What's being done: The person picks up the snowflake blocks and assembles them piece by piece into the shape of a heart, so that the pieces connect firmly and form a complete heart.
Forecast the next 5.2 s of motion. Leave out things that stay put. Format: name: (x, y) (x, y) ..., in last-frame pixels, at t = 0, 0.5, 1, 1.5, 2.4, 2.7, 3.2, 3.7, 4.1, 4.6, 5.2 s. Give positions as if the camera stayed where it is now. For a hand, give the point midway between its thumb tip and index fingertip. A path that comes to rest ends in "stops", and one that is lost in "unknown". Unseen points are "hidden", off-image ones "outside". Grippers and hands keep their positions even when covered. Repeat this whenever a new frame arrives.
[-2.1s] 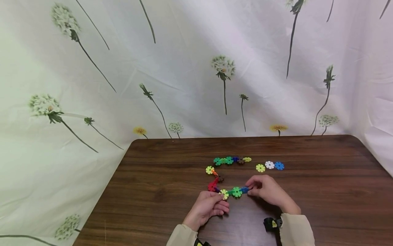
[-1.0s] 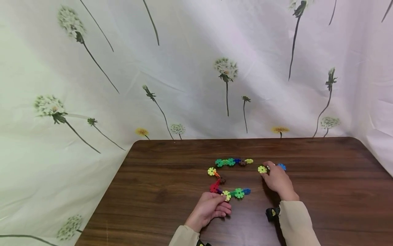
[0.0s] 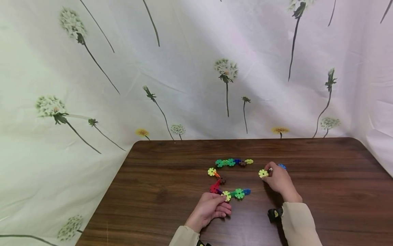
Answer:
yellow snowflake block: (263, 174) (264, 175) (267, 174) (267, 175) (258, 185) (256, 186) (254, 188) (253, 190) stops
right hand: (256, 174) (257, 175) (260, 174) (259, 173) (251, 184) (249, 186) (248, 187) (246, 187) stops

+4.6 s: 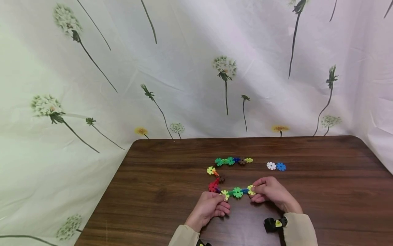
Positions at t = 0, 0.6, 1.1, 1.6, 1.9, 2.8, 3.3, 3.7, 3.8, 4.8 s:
white snowflake block: (271, 166) (271, 166) (271, 166) (271, 166) (271, 166) (271, 165) (271, 165) (271, 167) (270, 168) (265, 183)
left hand: (219, 198) (215, 197) (231, 193) (234, 195) (233, 194) (231, 194) stops
right hand: (243, 188) (243, 188) (243, 187) (243, 187) (242, 187) (264, 168) (264, 166) (264, 169) (264, 169) (259, 185)

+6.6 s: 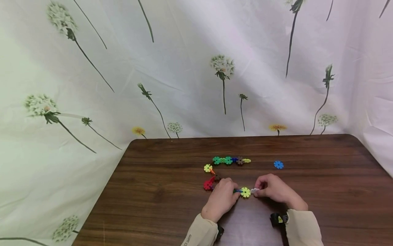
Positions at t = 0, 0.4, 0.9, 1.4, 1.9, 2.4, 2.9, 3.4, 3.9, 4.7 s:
blue snowflake block: (278, 165) (278, 165) (278, 165) (278, 165) (278, 165) (278, 164) (278, 165) (278, 167) (278, 169) (265, 188)
right hand: (247, 192) (247, 192) (247, 193) (246, 193) (247, 190) (269, 171) (271, 165) (272, 168) (272, 168) (258, 186)

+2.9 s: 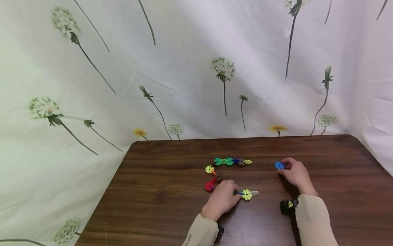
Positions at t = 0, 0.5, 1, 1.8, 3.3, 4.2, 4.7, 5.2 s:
blue snowflake block: (279, 165) (279, 168) (279, 169) (266, 188) (259, 189) stops
right hand: (272, 166) (273, 168) (273, 169) (260, 187) (252, 189) (250, 188) stops

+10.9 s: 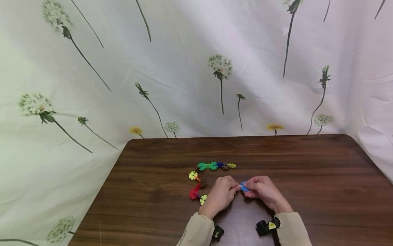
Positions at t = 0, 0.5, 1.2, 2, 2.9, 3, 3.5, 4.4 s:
yellow snowflake block: hidden hidden hidden hidden (227, 194) (227, 194) (227, 195) (221, 205)
white snowflake block: (239, 187) (240, 186) (237, 183) (237, 184) (234, 191) (234, 191) (234, 191) (229, 207)
blue snowflake block: (244, 187) (243, 187) (240, 183) (240, 186) (240, 190) (240, 190) (240, 190) (236, 210)
left hand: (232, 188) (231, 187) (229, 184) (229, 185) (184, 174) (182, 175) (186, 181) (188, 173)
right hand: (236, 185) (234, 184) (232, 182) (230, 184) (232, 186) (233, 186) (232, 172) (224, 178)

